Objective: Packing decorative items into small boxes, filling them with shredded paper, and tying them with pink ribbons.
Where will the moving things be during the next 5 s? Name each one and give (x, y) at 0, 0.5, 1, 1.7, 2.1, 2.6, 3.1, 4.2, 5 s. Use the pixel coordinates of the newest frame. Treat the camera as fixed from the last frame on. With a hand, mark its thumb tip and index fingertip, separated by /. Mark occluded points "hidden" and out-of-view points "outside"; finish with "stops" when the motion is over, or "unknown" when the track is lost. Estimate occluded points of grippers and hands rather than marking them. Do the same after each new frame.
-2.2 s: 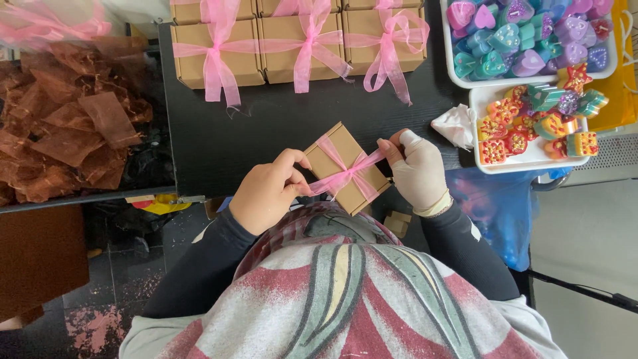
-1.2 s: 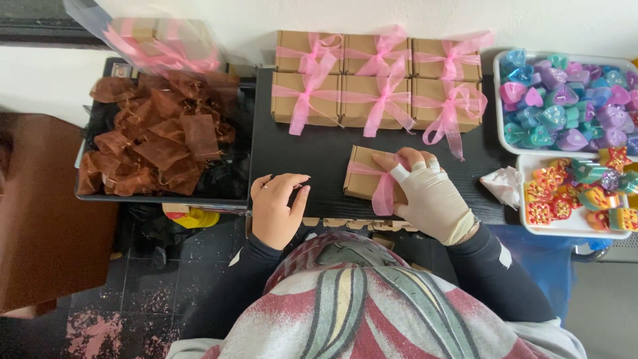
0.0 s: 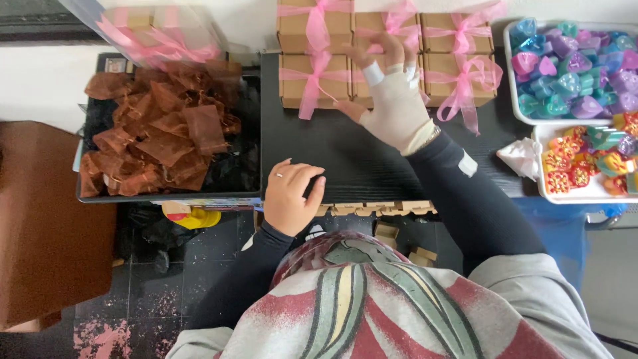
cardboard box with flap lid: hidden hidden hidden (479, 250) (438, 178) (391, 144) (391, 136) stops
blue plastic bag: (553, 234) (553, 234) (553, 234) (553, 234) (553, 234) (553, 234) (553, 234) (502, 233) (516, 225)
left hand: (321, 179)/(320, 171) (357, 183)/(357, 178) (368, 187)/(366, 172) (367, 182)/(363, 173) (393, 214)/(362, 158) (357, 155)/(375, 132) (361, 143)/(365, 132) (426, 240)/(434, 225) (429, 229)/(435, 208)
right hand: (342, 108)/(347, 50) (434, 233)/(436, 232) (415, 204)/(443, 186) (542, 289)/(494, 221) (443, 240)/(415, 183) (405, 232)/(390, 202) (524, 219)/(581, 233) (465, 219)/(454, 214) (437, 224)/(441, 215)

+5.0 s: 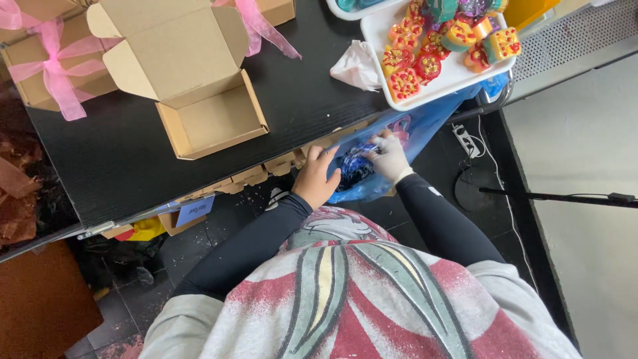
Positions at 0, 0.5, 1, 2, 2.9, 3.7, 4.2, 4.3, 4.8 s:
clump of blue and black shredded paper: (357, 160) (352, 161) (372, 145) (350, 154) (353, 158) (355, 158) (416, 143) (405, 146) (402, 158)
blue plastic bag: (379, 150) (384, 147) (383, 154) (375, 147) (374, 144) (379, 142) (370, 153) (369, 153) (364, 143)
left hand: (338, 171)/(337, 145) (340, 177)/(345, 153) (346, 173)/(339, 147) (338, 165)/(336, 142) (337, 174)/(334, 156) (349, 178)/(339, 143) (330, 173)/(328, 165) (330, 171)/(329, 164) (356, 181)/(356, 143)
right hand: (364, 156)/(366, 144) (364, 160)/(356, 142) (375, 154)/(368, 134) (345, 164)/(342, 153) (352, 163)/(354, 156) (364, 152)/(358, 141) (412, 133)/(413, 124) (395, 144)/(396, 132) (436, 123)/(421, 140)

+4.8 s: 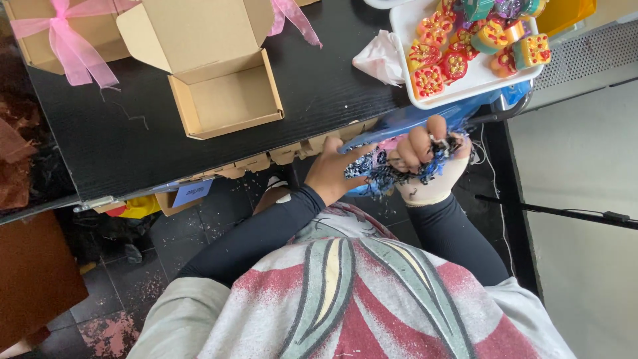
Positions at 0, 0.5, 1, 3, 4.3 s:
cardboard box with flap lid: (219, 74) (219, 74) (219, 74) (219, 74) (257, 102)
clump of blue and black shredded paper: (419, 164) (437, 155) (385, 167) (266, 108) (265, 130)
blue plastic bag: (384, 145) (387, 143) (445, 141) stops
left hand: (365, 182)/(369, 143) (349, 170)/(357, 161) (354, 144)/(384, 160) (264, 121)/(290, 109) (266, 163)/(247, 148)
right hand: (458, 131)/(440, 147) (480, 137)/(455, 142) (404, 149)/(397, 151) (237, 108)/(225, 54) (298, 164)/(307, 148)

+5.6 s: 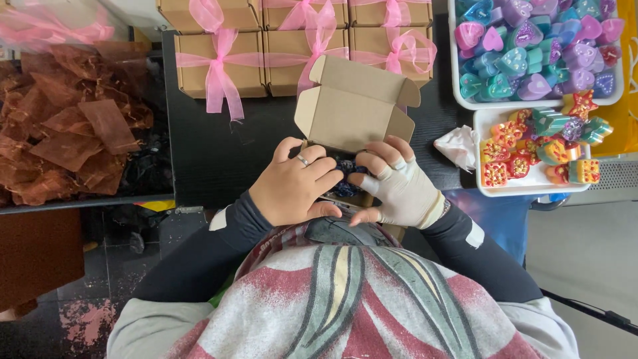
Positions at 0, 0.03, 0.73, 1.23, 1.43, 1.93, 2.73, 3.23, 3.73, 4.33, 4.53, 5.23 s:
left hand: (344, 216)/(340, 174) (344, 214)/(338, 177) (338, 214)/(344, 195) (342, 214)/(334, 178) (345, 216)/(330, 192) (347, 218)/(332, 197) (355, 220)/(340, 195) (349, 217)/(339, 193) (343, 206)/(330, 180) (328, 199)/(312, 187) (331, 199)/(323, 172) (344, 206)/(323, 183)
right hand: (349, 224)/(353, 178) (350, 221)/(354, 181) (366, 207)/(370, 199) (361, 207)/(370, 198) (364, 208)/(370, 188) (363, 166)/(368, 161) (366, 192)/(364, 177) (376, 174)/(382, 158) (357, 212)/(370, 177) (344, 203)/(355, 177) (341, 207)/(351, 173) (358, 212)/(373, 180)

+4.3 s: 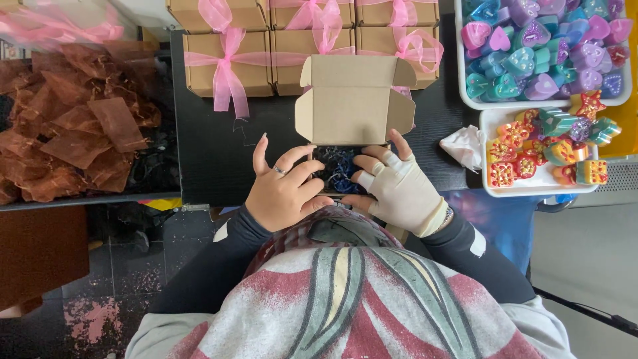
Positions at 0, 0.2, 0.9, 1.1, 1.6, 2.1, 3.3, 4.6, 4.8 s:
cardboard box with flap lid: (348, 147) (346, 142) (342, 142) (341, 139) (350, 125) stops
clump of blue and black shredded paper: (341, 170) (341, 167) (343, 167) (342, 163) (349, 149) stops
crumpled white tissue: (463, 148) (463, 148) (463, 148) (463, 148) (456, 145) (470, 196) (513, 190) (430, 219) (389, 227)
square yellow and red candle: (500, 174) (500, 174) (500, 174) (500, 174) (500, 174) (500, 174) (503, 169) (366, 186) (375, 197)
left hand: (332, 199)/(315, 187) (335, 198)/(327, 171) (347, 205)/(327, 183) (343, 204)/(321, 189) (335, 190)/(333, 182) (342, 187)/(341, 172) (364, 214)/(371, 211) (362, 207)/(368, 169) (368, 214)/(374, 179)
right hand: (348, 202)/(358, 177) (344, 206)/(355, 173) (361, 212)/(377, 180) (362, 210)/(376, 169) (444, 149)/(459, 128) (471, 184)/(469, 178) (480, 177)/(518, 180) (418, 229)/(445, 193) (381, 233)/(400, 223)

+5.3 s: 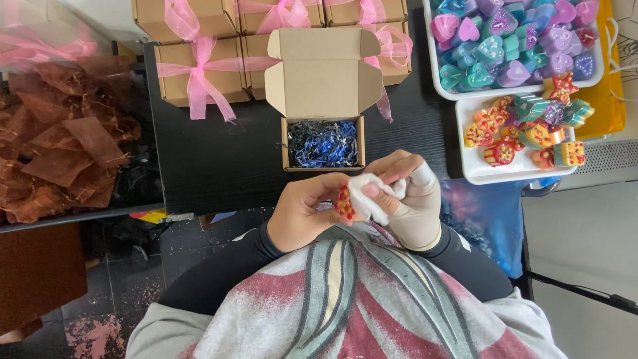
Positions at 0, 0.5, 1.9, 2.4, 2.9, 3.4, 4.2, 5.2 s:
crumpled white tissue: (371, 197) (367, 196) (408, 187) (360, 206) (410, 163) (515, 177) (512, 173) (388, 209)
square yellow and red candle: (348, 201) (347, 179) (340, 202) (333, 174) (326, 190) (252, 165) stops
round red candle with gold detail: (500, 153) (500, 153) (500, 153) (500, 153) (500, 153) (500, 153) (505, 151) (354, 209)
left hand: (350, 222)/(356, 186) (348, 200)/(350, 156) (335, 222)/(328, 139) (309, 168)/(332, 135) (324, 215)/(314, 151) (272, 172)/(234, 132) (256, 177)/(202, 132) (342, 211)/(360, 181)
right hand: (364, 189)/(386, 182) (364, 196)/(383, 186) (411, 184)/(416, 169) (338, 209)/(369, 200) (408, 153)/(431, 152) (487, 159)/(517, 168) (489, 158)/(520, 168) (359, 240)/(355, 189)

